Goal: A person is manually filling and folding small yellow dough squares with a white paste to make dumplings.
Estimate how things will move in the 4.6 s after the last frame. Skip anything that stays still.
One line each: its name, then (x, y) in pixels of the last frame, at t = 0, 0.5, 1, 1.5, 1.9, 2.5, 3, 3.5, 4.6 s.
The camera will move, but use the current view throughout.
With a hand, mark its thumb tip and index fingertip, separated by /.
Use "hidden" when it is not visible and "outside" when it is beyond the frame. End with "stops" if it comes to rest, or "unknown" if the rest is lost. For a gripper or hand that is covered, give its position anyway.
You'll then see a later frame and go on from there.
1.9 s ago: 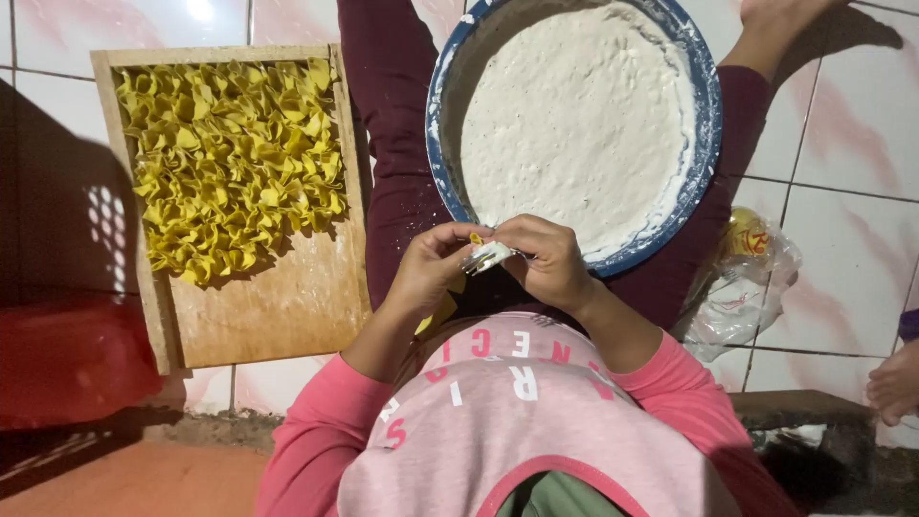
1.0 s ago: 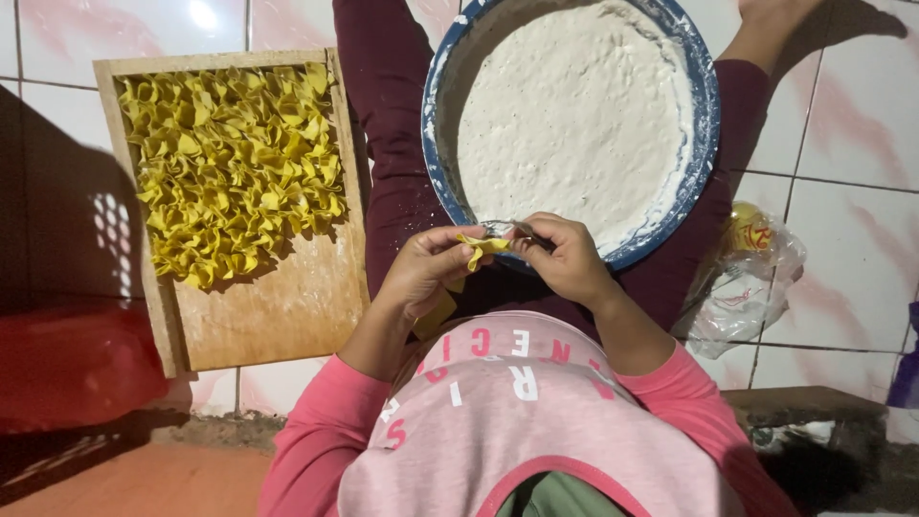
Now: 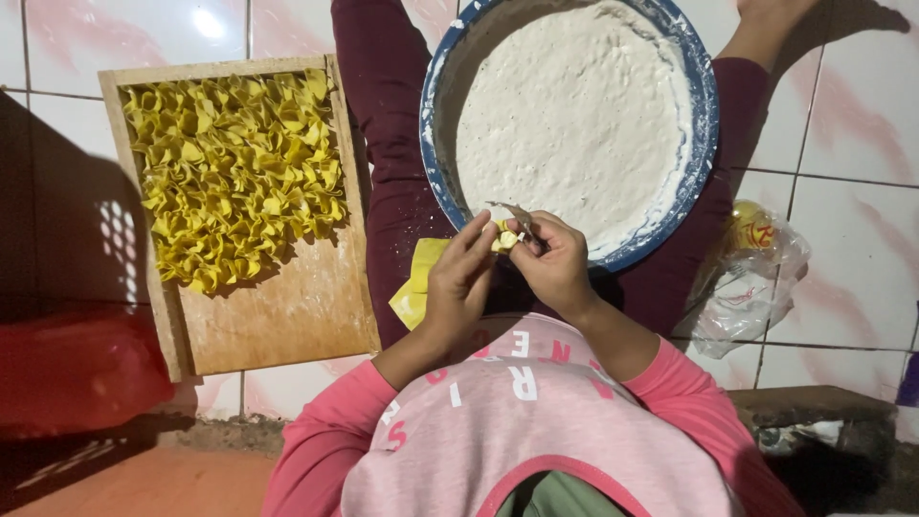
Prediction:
metal fork: (526, 225) (515, 240) (551, 227) (553, 227) (546, 230) (545, 230) (560, 226) (571, 243) (592, 264)
yellow dough square: (505, 237) (497, 245) (391, 231) (301, 259) (277, 246) (276, 236) (279, 236) hidden hidden
left hand: (493, 258)/(498, 222) (496, 259)/(495, 227) (396, 232)/(379, 229) (305, 259)/(293, 262) (294, 247)/(286, 252) (291, 236)/(285, 240) (296, 247)/(289, 242) (457, 299)/(458, 276) (424, 258)/(422, 248)
right hand: (508, 242)/(505, 225) (503, 241)/(497, 238) (532, 239)/(527, 226) (544, 230)/(533, 223) (538, 233)/(527, 226) (535, 236)/(525, 227) (545, 234)/(540, 220) (570, 247)/(562, 238) (573, 258)/(567, 258)

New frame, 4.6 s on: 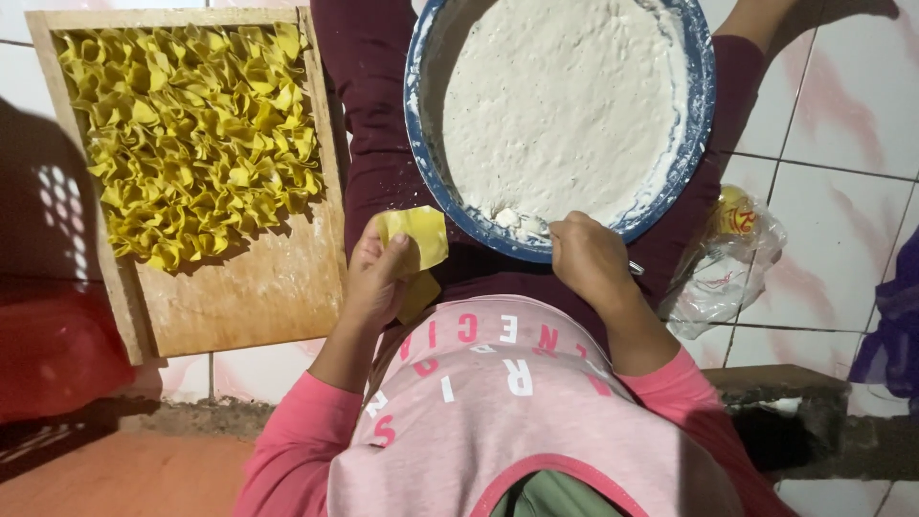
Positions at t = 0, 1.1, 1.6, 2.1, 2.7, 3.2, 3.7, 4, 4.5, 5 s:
metal fork: (577, 244) (560, 239) (528, 224) (518, 220) (537, 216) (548, 204) (526, 233) (542, 228) (522, 230) (524, 234)
yellow dough square: (414, 238) (427, 226) (453, 198) (458, 207) (464, 222) (446, 196) (454, 205) (446, 198) (480, 217) (487, 234)
left hand: (405, 235)/(403, 224) (410, 218)/(421, 218) (426, 193)/(439, 194) (423, 190)/(445, 189) (435, 197)/(443, 224) (410, 182)/(439, 181) (419, 184)/(451, 177) (405, 184)/(432, 179) (442, 191)/(489, 187) (472, 197)/(504, 199)
right hand: (559, 237)/(552, 237) (539, 233)/(529, 229) (526, 226)/(518, 216) (518, 226)/(509, 216) (538, 213)/(525, 210) (547, 210)/(538, 205) (523, 234)/(514, 232) (546, 234)/(538, 232) (505, 227)/(508, 227) (492, 234)/(494, 214)

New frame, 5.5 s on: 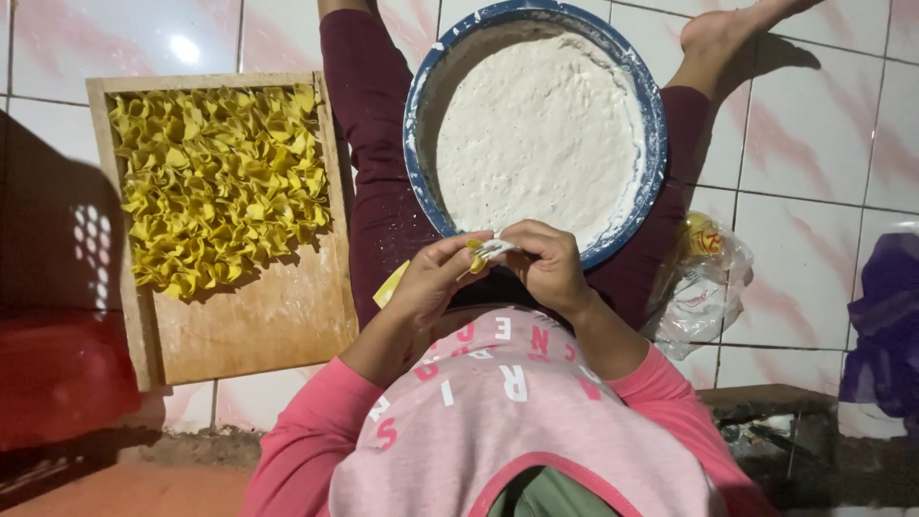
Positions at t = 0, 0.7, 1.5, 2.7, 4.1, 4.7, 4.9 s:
metal fork: (514, 248) (511, 263) (518, 240) (517, 239) (536, 243) stops
yellow dough square: (478, 256) (477, 256) (482, 256) (500, 242) (313, 248) (313, 246) (314, 240)
left hand: (472, 250)/(483, 234) (476, 259)/(478, 243) (467, 252)/(474, 241) (494, 268)/(495, 233) (323, 254)/(312, 255) (328, 248)/(317, 250) (326, 241)/(315, 241)
right hand: (490, 250)/(493, 247) (491, 258)/(488, 264) (502, 255)/(503, 252) (497, 245)/(501, 251) (526, 237)/(519, 237) stops

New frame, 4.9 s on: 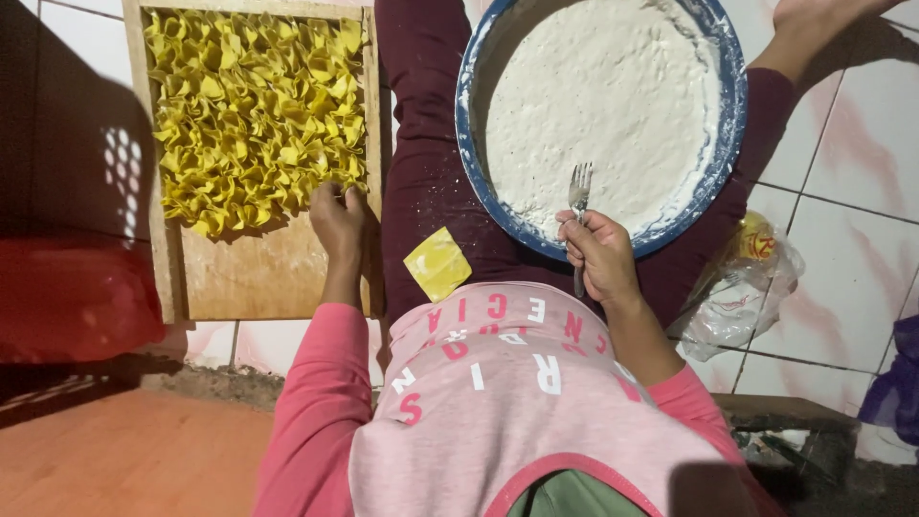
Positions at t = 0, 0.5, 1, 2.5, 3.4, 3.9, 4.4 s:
metal fork: (579, 225) (592, 222) (612, 238) (601, 245) (519, 200) (520, 215) (519, 228)
yellow dough square: (438, 264) (438, 264) (455, 261) (473, 251) (415, 207) (465, 194) (472, 200)
yellow dough square: hidden hidden hidden hidden (485, 224) (481, 248) (481, 248)
left hand: (354, 192)/(343, 191) (367, 195)/(359, 187) (448, 294)/(453, 275) (461, 252)/(462, 253) (386, 193)/(388, 195) (431, 185)/(449, 173) (433, 185)/(454, 184)
right hand: (566, 222)/(560, 218) (579, 227)/(573, 220) (610, 238)/(602, 226) (590, 253)/(582, 246) (505, 220)/(519, 201) (524, 221)/(517, 210) (520, 230)/(515, 220)

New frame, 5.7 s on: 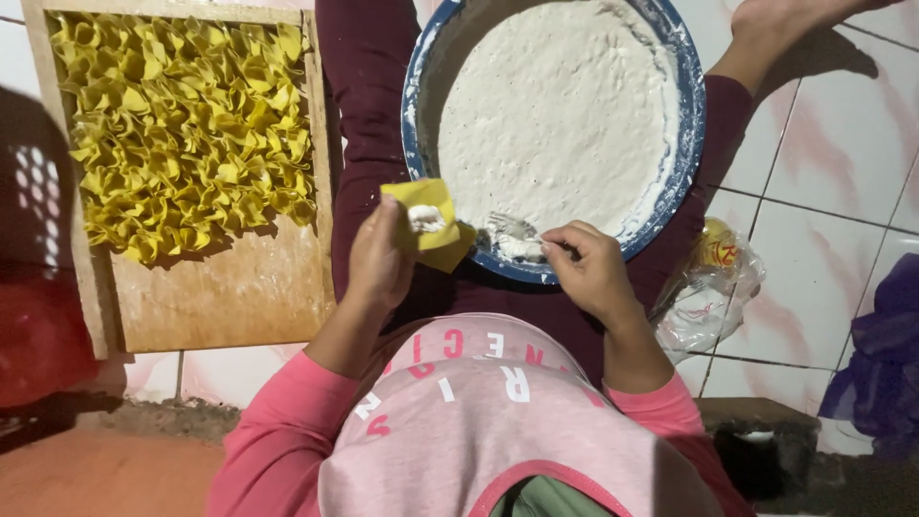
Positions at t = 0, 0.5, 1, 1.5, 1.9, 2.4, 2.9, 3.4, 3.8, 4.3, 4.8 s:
metal fork: (547, 243) (514, 238) (549, 232) (519, 244) (543, 239) (521, 260) (525, 254) (524, 244) (512, 257) (511, 258) (531, 240)
yellow dough square: (421, 214) (463, 240) (454, 247) (459, 224) (443, 216) (480, 230) (483, 252) (476, 248) (483, 247) (479, 244) (485, 251)
left hand: (385, 200)/(406, 206) (436, 203)/(470, 222) (430, 213)/(453, 227) (430, 201)/(463, 205) (411, 189)/(444, 192) (445, 207)/(483, 211) (473, 223)/(502, 216) (467, 240)/(487, 224) (483, 253)/(489, 236) (478, 252)/(482, 237) (474, 246)/(480, 234)
right hand: (545, 248)/(539, 244) (526, 241)/(512, 230) (553, 237)/(544, 231) (521, 248)/(516, 244) (546, 243)/(540, 242) (501, 258)/(503, 253) (499, 246)/(510, 226) (500, 245)/(507, 238) (498, 253)/(492, 255) (495, 248)/(486, 250) (512, 245)/(505, 251)

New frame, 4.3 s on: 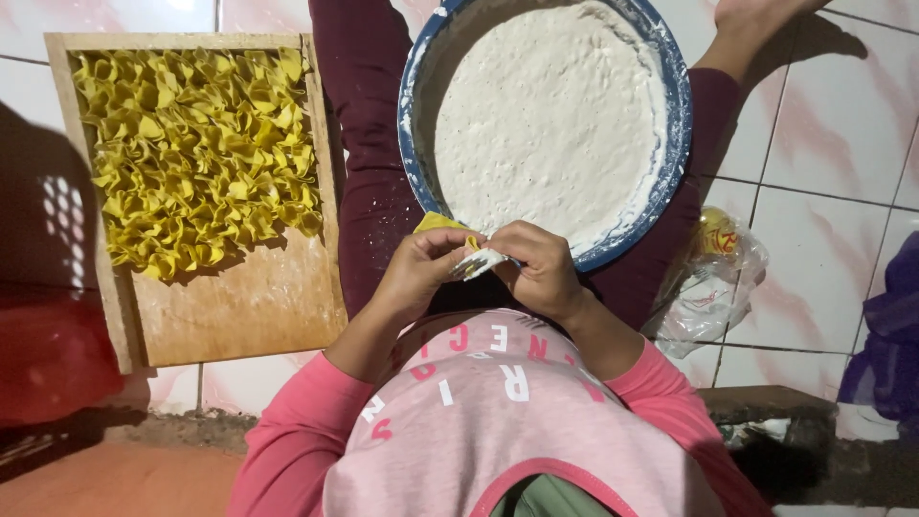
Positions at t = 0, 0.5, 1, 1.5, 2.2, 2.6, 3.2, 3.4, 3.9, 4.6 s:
metal fork: (503, 257) (524, 238) (524, 227) (518, 242) (514, 234) (509, 234) (510, 233) (519, 231) (556, 234) (499, 220)
yellow dough square: (472, 246) (479, 252) (487, 244) (490, 243) (373, 246) (293, 248) (282, 224) (280, 215) hidden hidden
yellow dough square: (437, 227) (437, 227) (437, 227) (437, 227) (437, 227) (437, 227) (437, 227) (437, 227) (437, 227) (458, 227)
left hand: (473, 253)/(477, 238) (468, 247)/(474, 235) (483, 249)/(480, 229) (482, 257)/(489, 226) (378, 255)/(377, 243) (298, 251)/(287, 250) (300, 232)/(295, 225) (302, 225)/(291, 216) (420, 257)/(422, 242) (479, 243)/(474, 241)
right hand: (487, 249)/(478, 251) (505, 245)/(499, 251) (493, 255)/(498, 243) (499, 239)/(495, 239) (496, 245)/(499, 245) (490, 244)/(499, 250) (490, 242)/(497, 250) (498, 240)/(507, 248) (563, 243)/(554, 232) (493, 242)/(497, 221)

